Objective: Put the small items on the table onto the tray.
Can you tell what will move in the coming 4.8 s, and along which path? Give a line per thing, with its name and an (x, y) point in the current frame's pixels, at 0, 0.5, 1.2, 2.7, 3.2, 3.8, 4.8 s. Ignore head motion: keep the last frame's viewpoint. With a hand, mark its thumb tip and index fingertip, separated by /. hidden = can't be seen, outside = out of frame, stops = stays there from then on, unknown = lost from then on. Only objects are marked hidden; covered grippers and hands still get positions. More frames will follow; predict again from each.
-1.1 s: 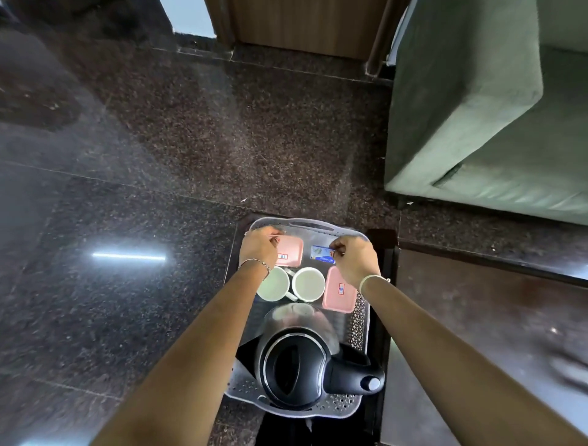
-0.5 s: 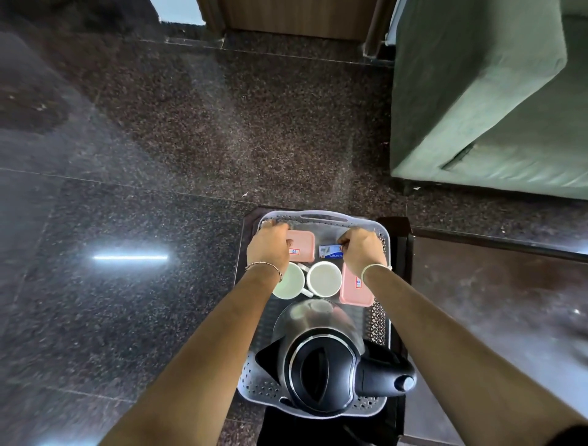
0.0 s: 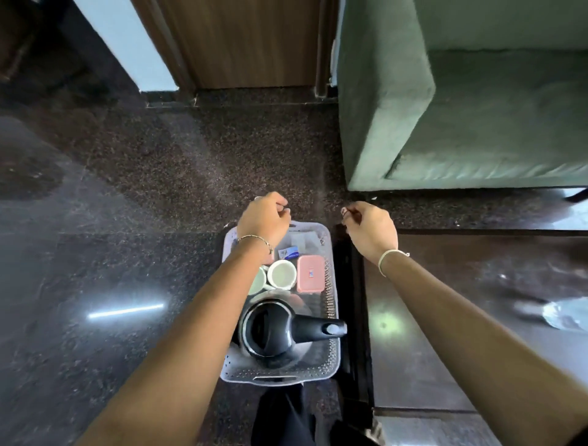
yellow stick packet: hidden outside outside outside outside (353, 277) (294, 244)
left hand: (286, 209)/(287, 203) (572, 293)/(574, 299) outside outside outside (267, 316)/(267, 310) (253, 267)/(255, 262)
right hand: (346, 211)/(345, 214) outside outside outside outside (371, 285)/(384, 286) (317, 242)/(308, 238)

